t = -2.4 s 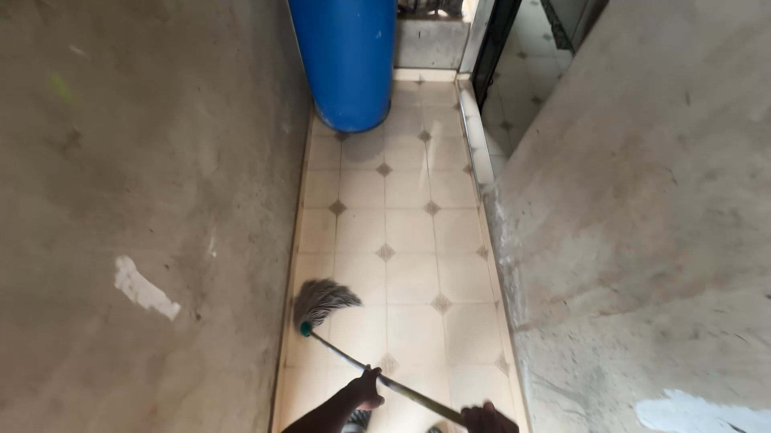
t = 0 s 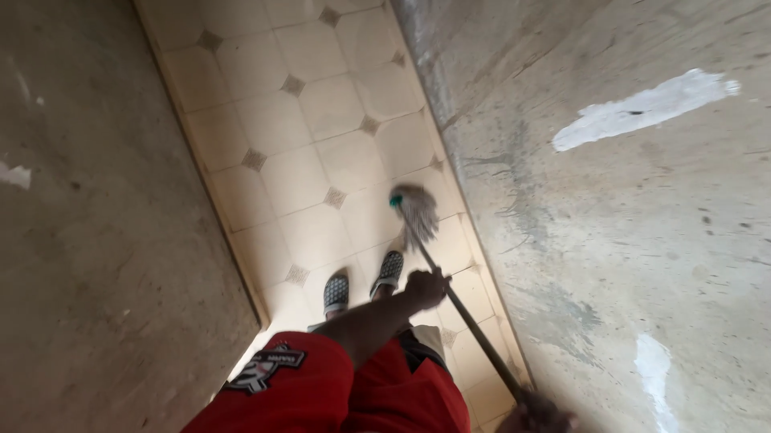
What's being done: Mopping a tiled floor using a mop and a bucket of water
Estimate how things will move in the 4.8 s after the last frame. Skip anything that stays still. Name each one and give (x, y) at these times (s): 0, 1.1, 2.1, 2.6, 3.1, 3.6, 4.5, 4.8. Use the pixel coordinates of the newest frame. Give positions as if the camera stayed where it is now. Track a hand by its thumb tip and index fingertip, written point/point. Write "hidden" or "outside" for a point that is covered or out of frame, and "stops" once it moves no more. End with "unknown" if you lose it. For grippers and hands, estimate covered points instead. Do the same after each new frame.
string mop with green collar and long handle: (396, 201) (342, 242) (428, 250) (309, 288) (411, 331) (561, 297) outside (558, 400)
left hand: (448, 288)/(449, 279) (435, 263)/(409, 265) (461, 338)/(477, 321) (366, 359)/(372, 324) (450, 360)/(431, 355) (519, 371)/(509, 325) outside outside
right hand: (527, 400)/(575, 408) (541, 269)/(551, 300) outside (505, 432)/outside outside outside outside outside

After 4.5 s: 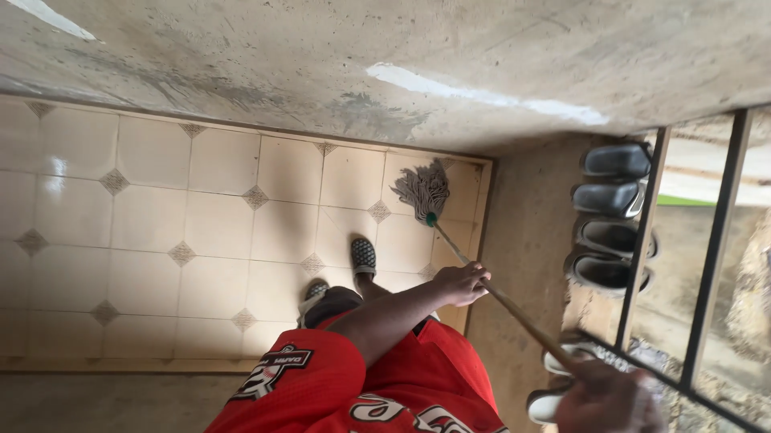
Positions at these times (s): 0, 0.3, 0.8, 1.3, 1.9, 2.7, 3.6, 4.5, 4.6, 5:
string mop with green collar and long handle: (431, 219) (356, 221) (197, 246) (227, 323) (461, 255) (478, 286) (237, 313) (457, 346) (487, 344) (501, 378)
left hand: (487, 287)/(486, 281) (441, 297)/(439, 287) (308, 300)/(307, 280) (346, 332)/(307, 304) (488, 304)/(456, 267) (498, 367)/(512, 347) (323, 370)/(332, 345) (485, 381)/(451, 332) (500, 388)/(477, 338) (496, 430)/(507, 411)
right hand: (592, 358)/(590, 371) (579, 393)/(573, 415) (396, 365)/(378, 382) (371, 406)/outside outside outside outside outside outside outside

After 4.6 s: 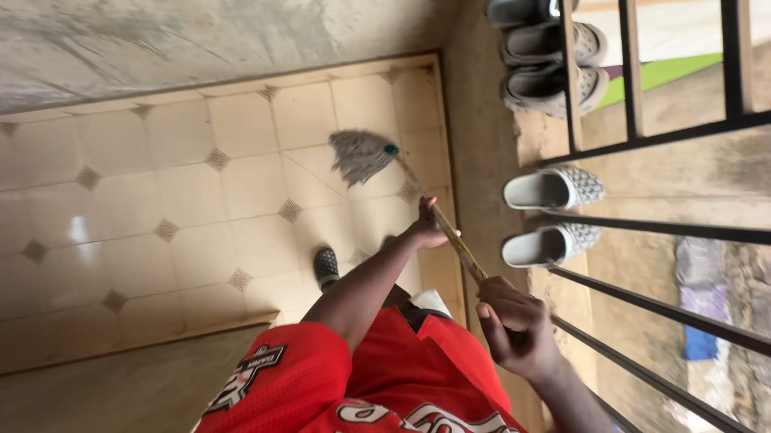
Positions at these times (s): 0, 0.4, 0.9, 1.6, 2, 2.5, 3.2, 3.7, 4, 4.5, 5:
string mop with green collar and long handle: (392, 150) (423, 190) (276, 243) (133, 343) (225, 356) (403, 298) (466, 292) (406, 342) (342, 320) (235, 359) outside
left hand: (459, 234)/(429, 197) (461, 272)/(470, 252) (376, 304)/(387, 278) (267, 344)/(259, 316) (345, 347)/(316, 332) (474, 324)/(421, 288) (485, 353)/(493, 314) (488, 415)/(488, 390) (424, 390)/(434, 369) (344, 383)/(340, 360) (383, 412)/(348, 383)
right hand: (480, 307)/(504, 333) (579, 341)/(530, 356) (524, 379)/(500, 412) (291, 364)/(285, 388) (352, 417)/outside outside outside outside outside outside outside

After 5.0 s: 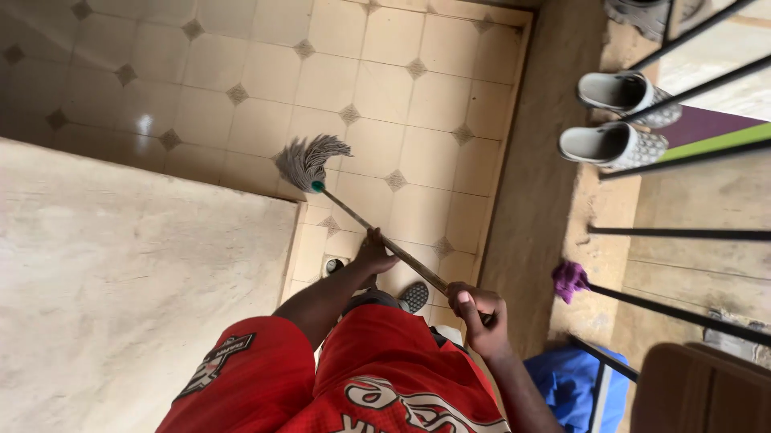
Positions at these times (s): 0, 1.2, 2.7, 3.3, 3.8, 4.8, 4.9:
string mop with green collar and long handle: (318, 186) (420, 255) (278, 377) outside (362, 432) outside outside
left hand: (404, 255)/(377, 227) (476, 343)/(486, 340) (364, 395)/(363, 359) (402, 431)/(377, 407) (465, 419)/(413, 372) outside outside
right hand: (463, 292)/(469, 319) outside outside outside outside outside outside

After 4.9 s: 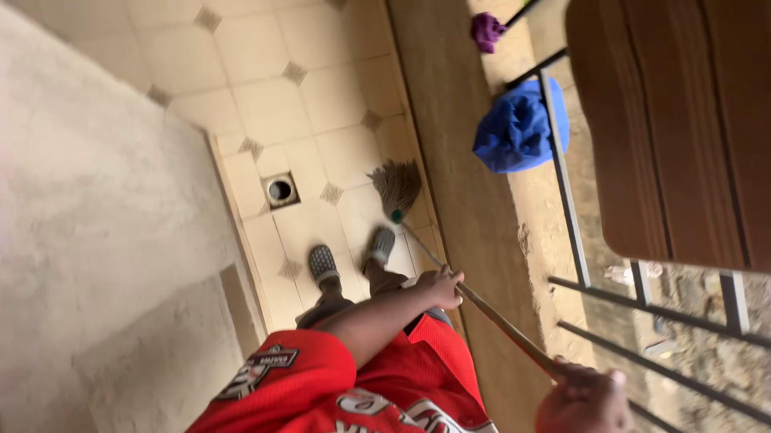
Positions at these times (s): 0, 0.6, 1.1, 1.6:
string mop with green collar and long handle: (396, 216) (353, 219) (345, 317) (399, 278)
left hand: (456, 297)/(460, 282) (406, 308)/(412, 282) (423, 332)/(426, 324) (464, 303)/(461, 290)
right hand: (591, 384)/(574, 377) (547, 388)/(536, 421) (627, 392)/(617, 424) (628, 396)/(612, 400)

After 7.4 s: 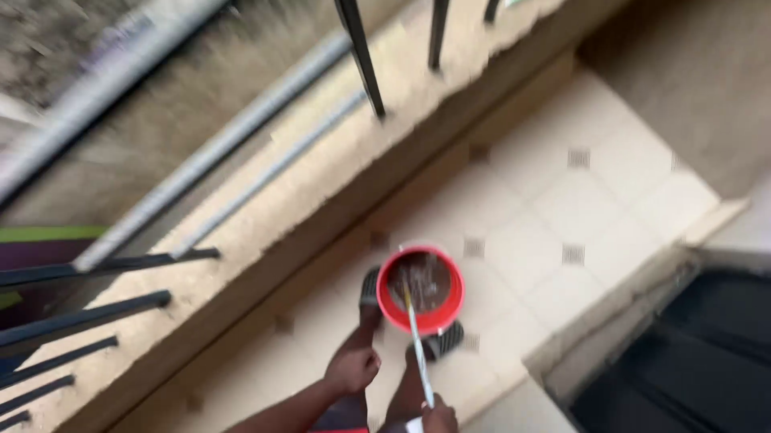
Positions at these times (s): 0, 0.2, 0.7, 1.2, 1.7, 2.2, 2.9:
string mop with green collar and long handle: (408, 297) (416, 301) (428, 292) (424, 286) (424, 307) (425, 338) (422, 379)
left hand: (378, 364)/(376, 367) (396, 382)/(399, 383) (409, 377)/(406, 380) (421, 320)/(433, 331) (435, 353)/(436, 360) (403, 365)/(410, 372) (433, 282)/(438, 283)
right hand: (432, 417)/(437, 414) outside outside/(446, 432) outside/(442, 432) (450, 345)/(423, 348) (439, 316)/(416, 306) (440, 348)/(413, 329)

